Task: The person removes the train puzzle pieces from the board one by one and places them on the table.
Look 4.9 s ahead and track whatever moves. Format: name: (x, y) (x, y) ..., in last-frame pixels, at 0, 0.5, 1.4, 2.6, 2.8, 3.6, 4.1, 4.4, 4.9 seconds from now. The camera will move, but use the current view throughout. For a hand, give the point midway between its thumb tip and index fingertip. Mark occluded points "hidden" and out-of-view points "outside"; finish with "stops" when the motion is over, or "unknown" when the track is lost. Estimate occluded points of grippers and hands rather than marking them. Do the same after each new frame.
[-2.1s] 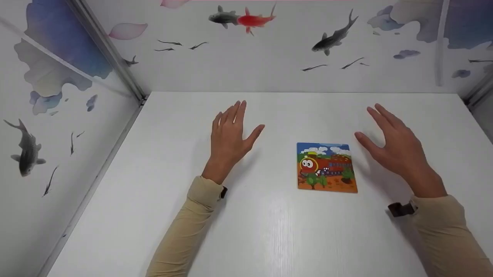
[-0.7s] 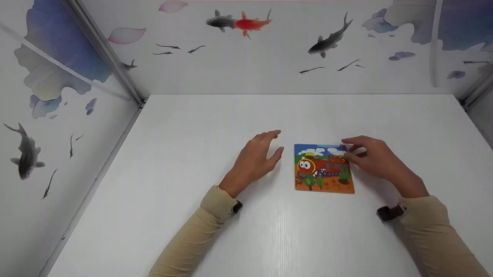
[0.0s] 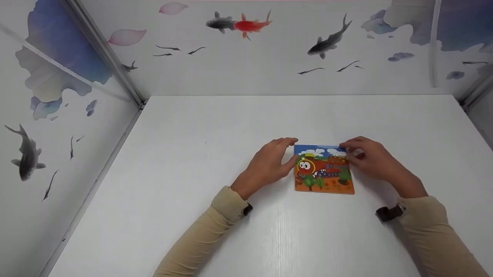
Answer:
left hand: (301, 150) (314, 151) (330, 150) (334, 156) (335, 156) (335, 158) (337, 157) stops

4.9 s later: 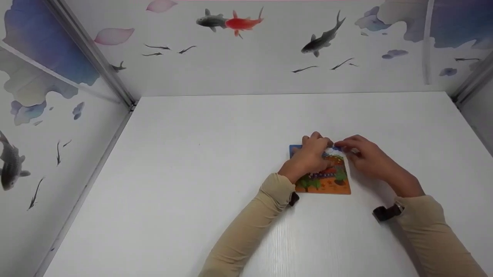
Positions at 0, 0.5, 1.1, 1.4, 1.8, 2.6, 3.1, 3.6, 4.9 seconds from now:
puzzle piece with cloud and red-orange tab: (334, 155) (334, 153) (333, 153) (333, 154) (329, 147) (295, 148) (281, 150) (279, 153) (278, 154)
left hand: (335, 155) (337, 154) (333, 153) (331, 155) (328, 147) (295, 148) (282, 150) (279, 154) (285, 152)
right hand: (343, 151) (344, 150) (342, 151) (341, 151) (339, 153) (337, 154) (333, 158) stops

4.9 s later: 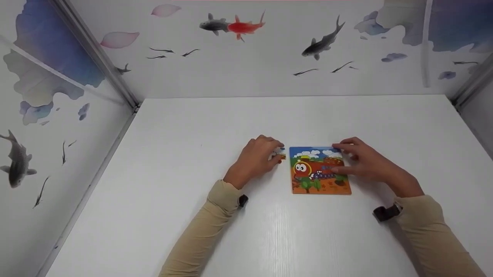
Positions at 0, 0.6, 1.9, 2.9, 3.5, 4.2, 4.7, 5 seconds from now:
left hand: (285, 153) (301, 158) (313, 157) (313, 156) stops

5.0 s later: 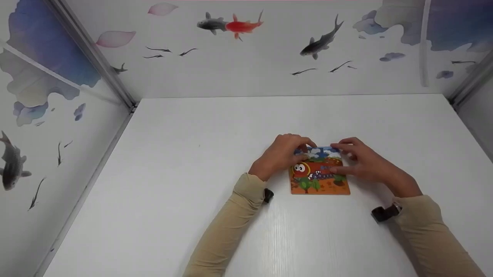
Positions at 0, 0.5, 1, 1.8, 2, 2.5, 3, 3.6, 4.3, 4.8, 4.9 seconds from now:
puzzle piece with blue sky and clouds: (314, 154) (314, 152) (315, 153) (313, 151) (313, 151) (307, 149) (290, 147) (275, 147) (262, 150) stops
left hand: (315, 153) (313, 152) (312, 153) (311, 147) (311, 148) (306, 146) (289, 144) (274, 144) (262, 147) (260, 152) (260, 154)

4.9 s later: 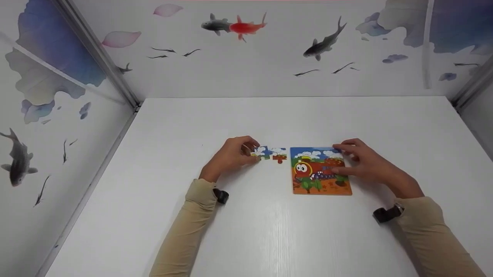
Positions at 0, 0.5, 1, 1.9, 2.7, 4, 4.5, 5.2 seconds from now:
left hand: (262, 154) (261, 157) (261, 156) (263, 149) (282, 154) (304, 158) stops

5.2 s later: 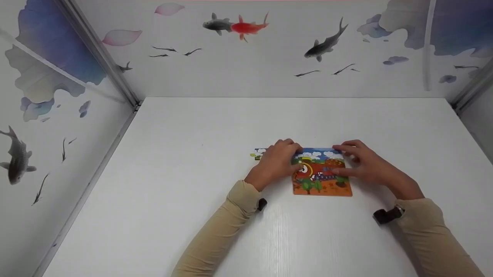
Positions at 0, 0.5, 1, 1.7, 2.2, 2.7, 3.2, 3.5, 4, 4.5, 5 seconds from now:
corner puzzle piece with yellow train chimney: (303, 158) (303, 157) (303, 157) (303, 156) (303, 155) (304, 149) (294, 141) (281, 142) (266, 145) (264, 144) (252, 147)
left hand: (306, 159) (307, 158) (307, 158) (307, 157) (307, 155) (306, 150) (296, 143) (282, 144) (268, 145) (266, 145) (253, 147)

